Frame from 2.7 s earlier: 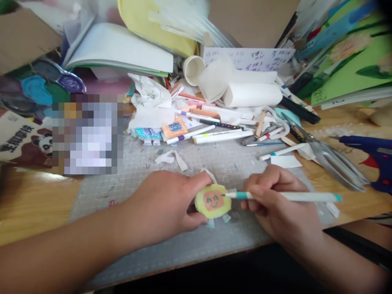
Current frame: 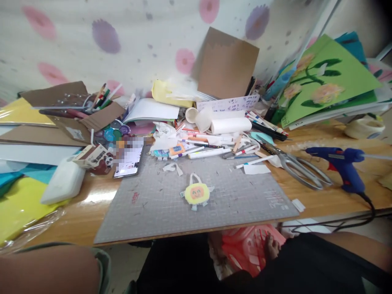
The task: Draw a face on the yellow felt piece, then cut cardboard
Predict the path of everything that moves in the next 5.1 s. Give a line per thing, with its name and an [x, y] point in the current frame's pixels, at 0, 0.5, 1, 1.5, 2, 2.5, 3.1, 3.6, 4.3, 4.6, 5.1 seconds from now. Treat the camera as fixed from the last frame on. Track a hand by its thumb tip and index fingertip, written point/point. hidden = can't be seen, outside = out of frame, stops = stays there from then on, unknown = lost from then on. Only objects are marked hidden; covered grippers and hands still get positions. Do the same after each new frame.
yellow felt piece with smiley face: [197, 194] [197, 194] [202, 200] [205, 208] [206, 208] [204, 206] [204, 202] [202, 199] [196, 194] stops
white and teal marker: hidden hidden [255, 198] [224, 175] [218, 176] [214, 182] [199, 195] [194, 196] [228, 166] [224, 166] [216, 171]

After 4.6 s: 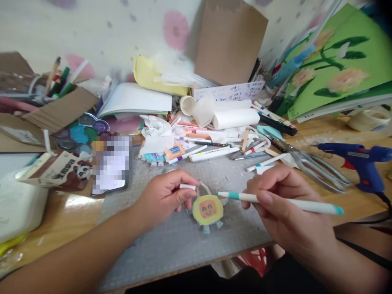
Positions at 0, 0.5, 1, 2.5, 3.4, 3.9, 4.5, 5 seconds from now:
yellow felt piece with smiley face: [208, 209] [208, 209] [208, 209] [208, 209] [198, 153] [162, 146] [165, 129] [160, 145]
white and teal marker: [282, 203] [263, 204] [258, 192] [255, 190] [249, 179] stops
small white marker cap: [187, 187] [192, 190] [186, 185] [225, 166] [229, 162] stops
left hand: [199, 191]/[195, 190] [198, 195]/[195, 192] [192, 188]/[191, 190] [193, 183]/[197, 175] [161, 156]/[165, 157] [150, 154]/[154, 149] [143, 145]/[147, 145] [133, 142]/[142, 140]
right hand: [259, 193]/[263, 191] [245, 200]/[248, 203] [249, 195]/[244, 188] [257, 192]/[233, 187] [198, 136]/[201, 143] [153, 130]/[155, 129] [156, 119]/[159, 119] [193, 110]/[191, 110]

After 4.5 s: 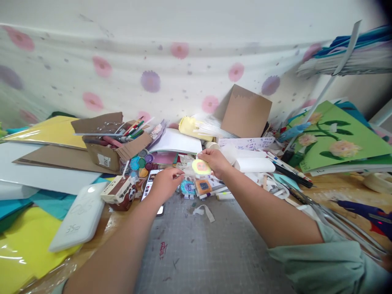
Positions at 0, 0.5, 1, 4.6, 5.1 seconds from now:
yellow felt piece with smiley face: [202, 167] [198, 179] [198, 179] hidden hidden
large brown cardboard sheet: [246, 112] [246, 112] [246, 112] [236, 162] [229, 159]
large silver scissors: [337, 219] hidden hidden hidden [289, 281]
left hand: [182, 176]/[183, 176] [179, 174]/[183, 172] [246, 227]/[255, 231] [204, 174]/[208, 170] [199, 174]/[205, 170]
right hand: [195, 157]/[195, 157] [226, 156]/[224, 155] [298, 201]/[290, 201] unknown

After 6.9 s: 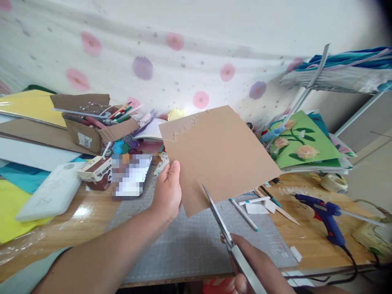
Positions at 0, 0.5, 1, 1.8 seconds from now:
large brown cardboard sheet: [217, 158] [221, 154] [227, 158] [224, 158]
large silver scissors: [230, 241] [230, 237] [229, 234] [231, 231]
left hand: [178, 161]/[184, 159] [179, 161]/[185, 158] [188, 167]/[192, 166] [192, 163]/[191, 171]

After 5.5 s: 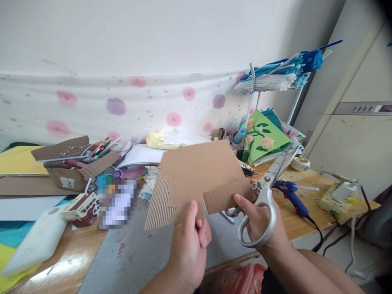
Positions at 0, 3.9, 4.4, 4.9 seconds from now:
large brown cardboard sheet: [195, 177] [195, 132] stops
large silver scissors: [267, 193] [213, 232] [224, 221] [236, 211]
small cardboard rectangle: [225, 197] [180, 199] [180, 199] [186, 194]
left hand: [195, 200]/[199, 229] [186, 197]/[191, 193] [184, 196]/[188, 188] [187, 195]/[182, 193]
right hand: [236, 193]/[244, 181] [207, 249]/[204, 247] unknown

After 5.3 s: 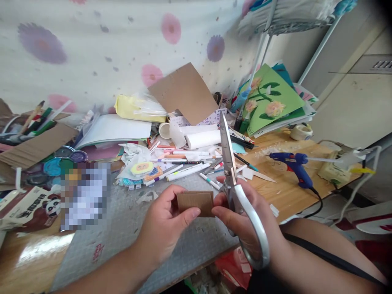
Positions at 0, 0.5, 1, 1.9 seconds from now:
large silver scissors: [236, 192] [234, 192] [231, 194] [241, 183]
left hand: [200, 206]/[190, 200] [201, 211]/[195, 200] [197, 205]/[185, 203] [194, 194]/[190, 206]
right hand: [212, 208]/[217, 183] [213, 210]/[216, 184] [208, 211]/[212, 189] [219, 195]/[225, 175]

